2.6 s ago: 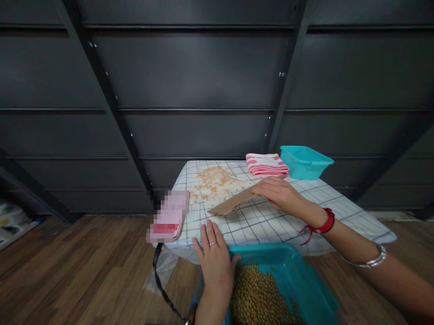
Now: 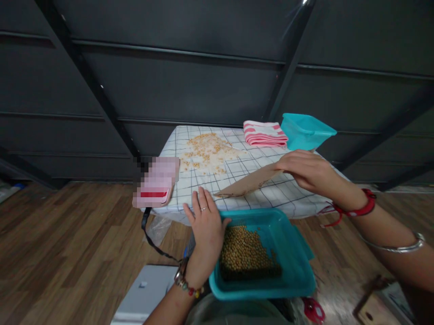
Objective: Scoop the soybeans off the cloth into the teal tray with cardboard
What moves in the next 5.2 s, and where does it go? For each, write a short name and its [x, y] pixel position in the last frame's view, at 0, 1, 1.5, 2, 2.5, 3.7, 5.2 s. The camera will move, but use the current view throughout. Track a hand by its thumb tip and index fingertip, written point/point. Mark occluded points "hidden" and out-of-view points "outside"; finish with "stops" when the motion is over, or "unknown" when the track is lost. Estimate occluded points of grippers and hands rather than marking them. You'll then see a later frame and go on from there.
brown cardboard piece: [256, 180] [274, 190] [291, 202] [297, 197] [267, 193] [270, 174] [262, 177]
right hand: [287, 167]/[272, 173] [316, 179]/[296, 183] [338, 193]/[315, 196] [340, 191]/[321, 192] [311, 184]/[291, 188] [304, 173]/[283, 171] [292, 174]/[271, 175]

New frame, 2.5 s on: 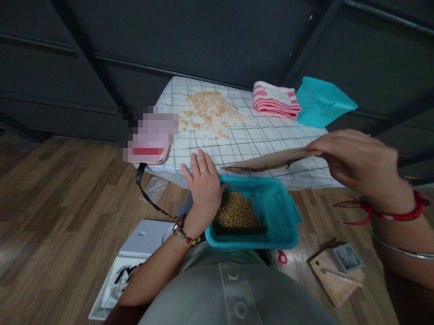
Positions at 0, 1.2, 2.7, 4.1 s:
brown cardboard piece: [275, 160] [281, 140] [273, 141] [279, 150]
right hand: [327, 152]/[304, 154] [320, 141]/[298, 136] [309, 139]/[285, 139] [322, 148]/[295, 149]

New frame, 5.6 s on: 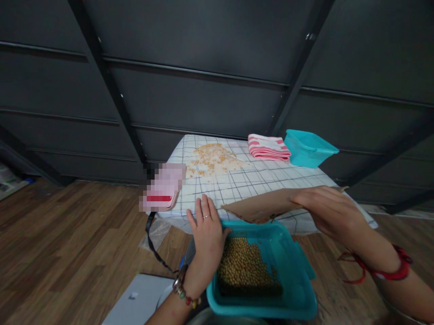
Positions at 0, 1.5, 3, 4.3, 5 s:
brown cardboard piece: [275, 203] [277, 204] [269, 199] [267, 188] [265, 191]
right hand: [315, 204]/[292, 203] [316, 207]/[293, 204] [303, 200]/[282, 199] [300, 186]/[283, 185] [295, 189]/[281, 187]

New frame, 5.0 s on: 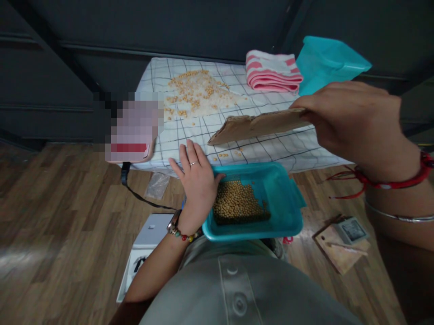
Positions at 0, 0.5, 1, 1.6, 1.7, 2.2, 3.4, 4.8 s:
brown cardboard piece: [266, 125] [275, 139] [283, 142] [291, 156] [301, 144] [247, 76] [228, 66] [234, 73]
right hand: [310, 113]/[290, 115] [330, 125]/[302, 128] [343, 128]/[308, 132] [364, 133]/[328, 137] [373, 126]/[336, 130] [301, 71]/[274, 68] [251, 64]/[235, 59] [257, 71]/[240, 61]

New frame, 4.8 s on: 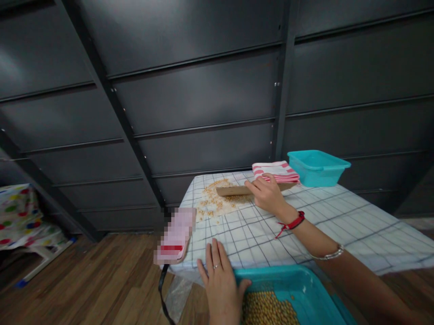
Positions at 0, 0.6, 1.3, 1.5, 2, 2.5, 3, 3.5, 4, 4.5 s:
brown cardboard piece: [243, 190] [246, 191] [273, 200] [274, 204] [293, 206] [290, 221] [282, 212] [277, 213] [270, 206] [270, 204]
right hand: [257, 189]/[245, 185] [261, 189]/[249, 184] [293, 199]/[275, 195] [297, 204]/[278, 202] [318, 204]/[296, 197] [323, 215]/[299, 216] [308, 204]/[287, 210] [304, 201]/[286, 206] [293, 195]/[279, 199] [291, 193]/[278, 195]

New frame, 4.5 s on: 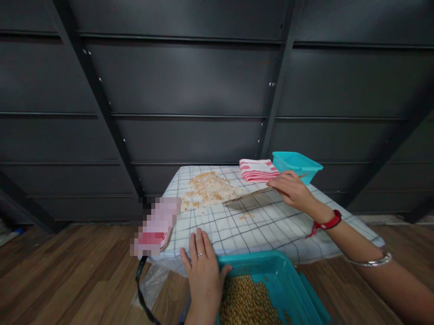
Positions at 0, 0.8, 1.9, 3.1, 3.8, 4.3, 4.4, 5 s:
brown cardboard piece: [256, 196] [276, 202] [286, 222] [296, 246] [236, 178] [238, 184] [239, 185] [240, 188]
left hand: [216, 259]/[205, 233] [217, 258]/[205, 233] [226, 259]/[204, 230] [223, 258]/[205, 230] [214, 261]/[205, 233] stops
right hand: [276, 187]/[264, 188] [299, 201]/[280, 197] [311, 220]/[296, 217] [336, 246]/[309, 238] [253, 179]/[241, 175] [253, 183]/[242, 180] [255, 182]/[243, 179] [257, 184]/[246, 182]

